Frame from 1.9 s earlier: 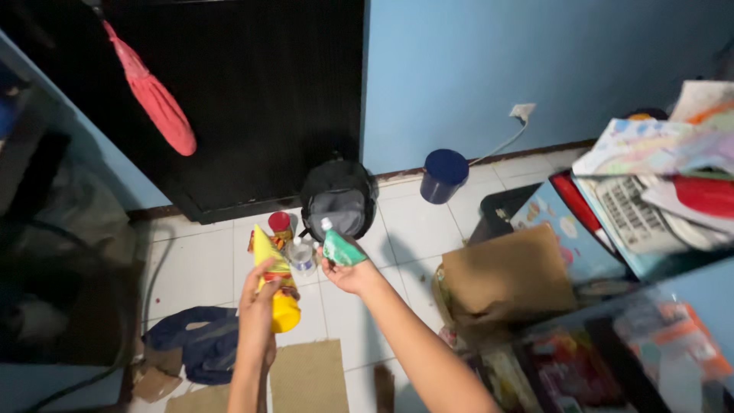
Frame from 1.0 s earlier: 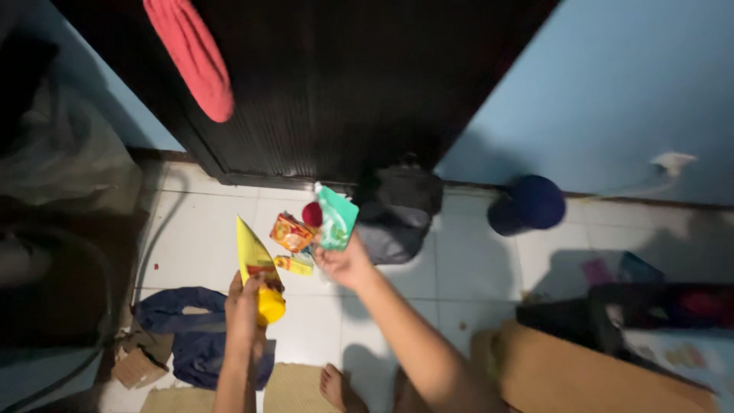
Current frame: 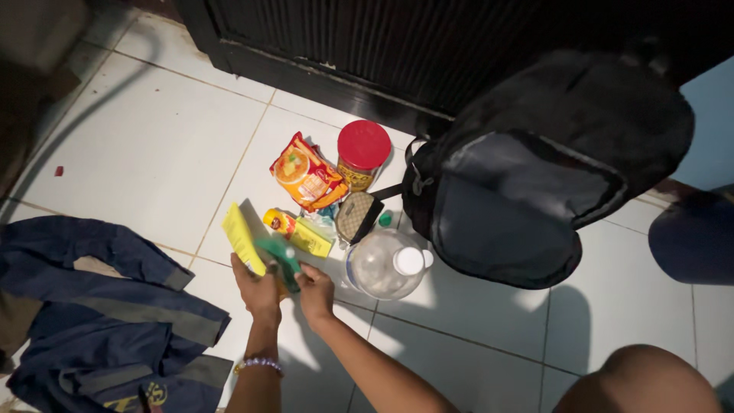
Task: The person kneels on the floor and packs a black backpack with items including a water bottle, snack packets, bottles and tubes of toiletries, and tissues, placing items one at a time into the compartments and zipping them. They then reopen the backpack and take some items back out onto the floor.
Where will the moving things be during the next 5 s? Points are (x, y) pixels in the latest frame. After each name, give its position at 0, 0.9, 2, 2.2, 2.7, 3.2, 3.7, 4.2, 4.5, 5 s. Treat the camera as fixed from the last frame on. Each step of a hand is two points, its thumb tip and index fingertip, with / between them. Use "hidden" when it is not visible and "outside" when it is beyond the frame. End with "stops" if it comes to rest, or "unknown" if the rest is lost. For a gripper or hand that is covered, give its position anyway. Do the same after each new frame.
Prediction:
large yellow lotion tube: (247, 243) (250, 235) (263, 241) stops
black backpack: (539, 172) (539, 172) (539, 172) (539, 172) (520, 152) (507, 150) stops
large clear water bottle: (384, 264) (384, 264) (384, 264) (384, 264) (384, 264) (384, 264) (384, 264) (384, 264) (377, 251) (335, 229)
left hand: (273, 262)/(233, 252) (283, 259)/(245, 243) (253, 179)/(248, 147) (336, 139)/(341, 117) (469, 111)/(474, 108) (452, 109)/(462, 74) (419, 161)/(415, 153) (404, 250)/(396, 223) (401, 239)/(388, 214) (324, 192)/(323, 189)
right hand: (296, 273)/(298, 262) (293, 267)/(302, 250) (290, 197)/(285, 151) (430, 145)/(423, 116) (526, 199)/(516, 180) (503, 243)/(494, 239) (476, 220)/(488, 216) (471, 212)/(483, 184) (468, 213)/(479, 184) (470, 221)/(482, 179)

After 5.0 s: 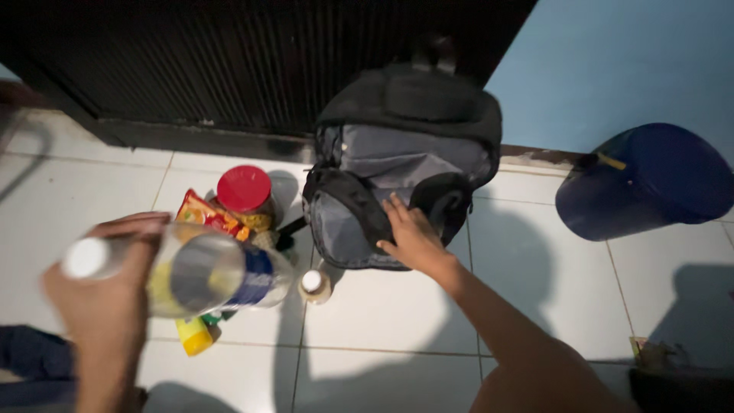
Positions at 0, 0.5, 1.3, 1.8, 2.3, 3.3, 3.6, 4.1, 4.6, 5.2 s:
large clear water bottle: (189, 271) (197, 181) (442, 149) (474, 164) (469, 159) (448, 162) stops
small white-capped bottle: (315, 286) (315, 286) (315, 286) (315, 286) (315, 286) (315, 286) (304, 272) (290, 268) (246, 161) (391, 173)
left hand: (151, 232)/(153, 229) (90, 149)/(109, 146) (442, 103)/(442, 102) (493, 153)/(472, 131) (477, 168)/(464, 130) (308, 260)/(295, 235) (316, 281)/(301, 253) (294, 267)/(282, 252) (243, 173)/(218, 150) (397, 171)/(383, 153)
right hand: (380, 245)/(387, 201) (387, 241)/(396, 198) (419, 235)/(424, 209) (430, 227)/(431, 215) (439, 210)/(437, 211) (328, 251)/(319, 226) (333, 276)/(306, 250) (342, 284)/(318, 255) (386, 203)/(363, 182) (417, 220)/(410, 214)

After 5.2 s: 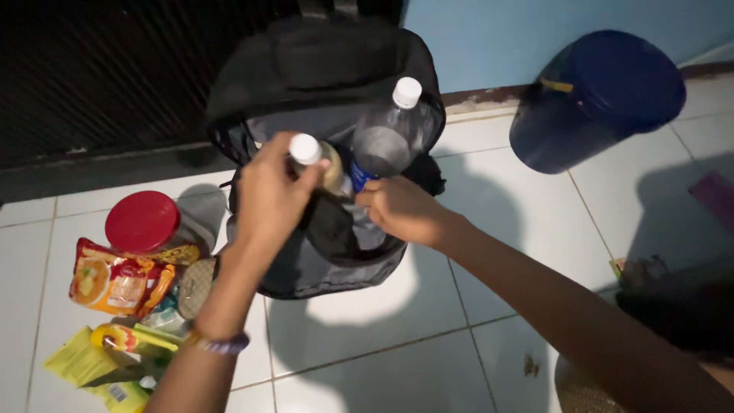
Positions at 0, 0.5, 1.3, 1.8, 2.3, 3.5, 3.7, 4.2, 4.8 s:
black backpack: (327, 158) (324, 146) (334, 146) (338, 142) (340, 139) (342, 145) (340, 146) (337, 149) (339, 143)
small white-capped bottle: (321, 164) (334, 163) (339, 156) stops
red-lidded jar: (153, 228) (153, 228) (153, 228) (148, 215) (151, 212) (287, 153) (286, 161) (279, 164) (295, 158)
left hand: (324, 161)/(300, 141) (340, 170)/(325, 154) (254, 156)/(269, 152) (185, 218)/(120, 196) (186, 220)/(125, 204) (250, 138)/(220, 108) (274, 153)/(232, 119) (301, 199)/(276, 140) (316, 181)/(293, 138)
right hand: (369, 212)/(359, 206) (343, 199)/(342, 204) (326, 194)/(334, 184) (310, 197)/(326, 174) (318, 203)/(327, 178) (324, 197)/(309, 164) (332, 212)/(319, 183) (334, 221)/(335, 201) (321, 189)/(323, 184)

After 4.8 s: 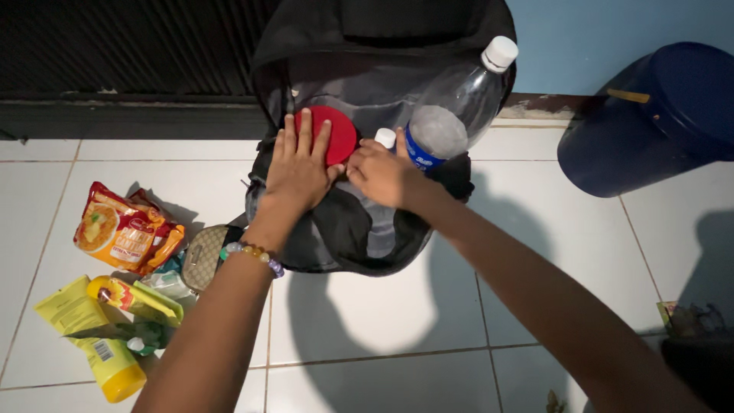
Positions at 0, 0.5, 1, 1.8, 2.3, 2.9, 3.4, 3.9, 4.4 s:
black backpack: (373, 128) (369, 125) (364, 129) (368, 147) stops
orange instant noodle packets: (126, 229) (126, 229) (126, 229) (126, 229) (122, 221) (119, 211) (89, 192) (128, 134) (272, 101)
left hand: (343, 164)/(326, 117) (295, 132)/(314, 127) (299, 188)/(300, 158) (79, 226)/(52, 198) (106, 219)/(81, 233) (92, 205)/(88, 222) (53, 179)/(90, 177) (97, 110)/(138, 113) (273, 86)/(263, 66)
right hand: (348, 172)/(350, 169) (330, 222)/(336, 172) (325, 184)/(324, 155) (151, 264)/(142, 222) (146, 222)/(168, 213) (150, 220)/(160, 209) (143, 207)/(154, 197) (208, 166)/(213, 146) (367, 171)/(360, 164)

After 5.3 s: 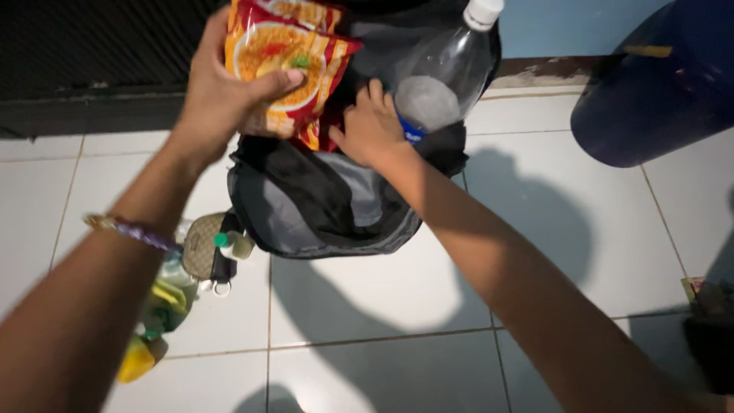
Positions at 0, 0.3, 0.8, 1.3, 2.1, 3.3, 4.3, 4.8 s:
orange instant noodle packets: (287, 69) (299, 59) (362, 47) (370, 96) (372, 103) (345, 114) stops
beige patterned coin purse: (209, 245) (209, 245) (209, 245) (209, 245) (209, 245) (209, 245) (209, 245) (218, 229)
left hand: (290, 79)/(249, 17) (296, 78)/(275, 30) (371, 81)/(333, 8) (357, 128)/(356, 68) (352, 116)/(347, 75) (57, 244)/(69, 216) (116, 337)/(98, 318) (89, 320)/(82, 306)
right hand: (333, 135)/(354, 119) (318, 151)/(342, 118) (325, 166)/(340, 135) (349, 147)/(348, 149) (350, 153)/(350, 152) (214, 154)/(184, 128) (217, 275)/(193, 236) (208, 252)/(202, 243)

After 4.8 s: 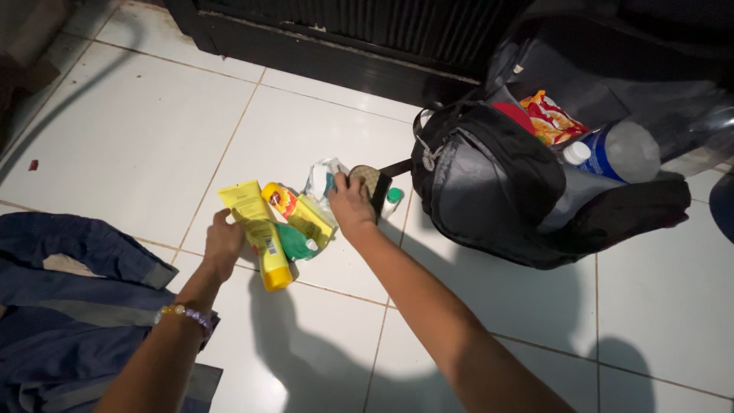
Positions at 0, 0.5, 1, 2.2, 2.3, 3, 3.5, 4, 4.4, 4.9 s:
black backpack: (568, 138) (568, 138) (568, 138) (551, 129) (548, 131) (561, 132) (552, 136) (556, 137) (581, 131) (613, 120)
beige patterned coin purse: (368, 187) (359, 169) (360, 128) (622, 31) (649, 32) (678, 49) (596, 81) (529, 107) (512, 99) (512, 99)
left hand: (238, 226)/(229, 213) (230, 183)/(235, 161) (322, 91)/(351, 122) (600, 51)/(628, 12) (628, 46)/(666, 0) (648, 53)/(696, 24) (585, 84)/(603, 57) (510, 96)/(506, 99) (512, 97)/(531, 81) (310, 142)/(308, 128)
right hand: (341, 204)/(336, 195) (349, 173)/(340, 159) (338, 158)/(329, 145) (539, 103)/(576, 67) (524, 124)/(554, 89) (536, 106)/(597, 58) (527, 140)/(531, 135) (528, 136)/(539, 126) (547, 117)/(555, 115) (418, 115)/(421, 108)

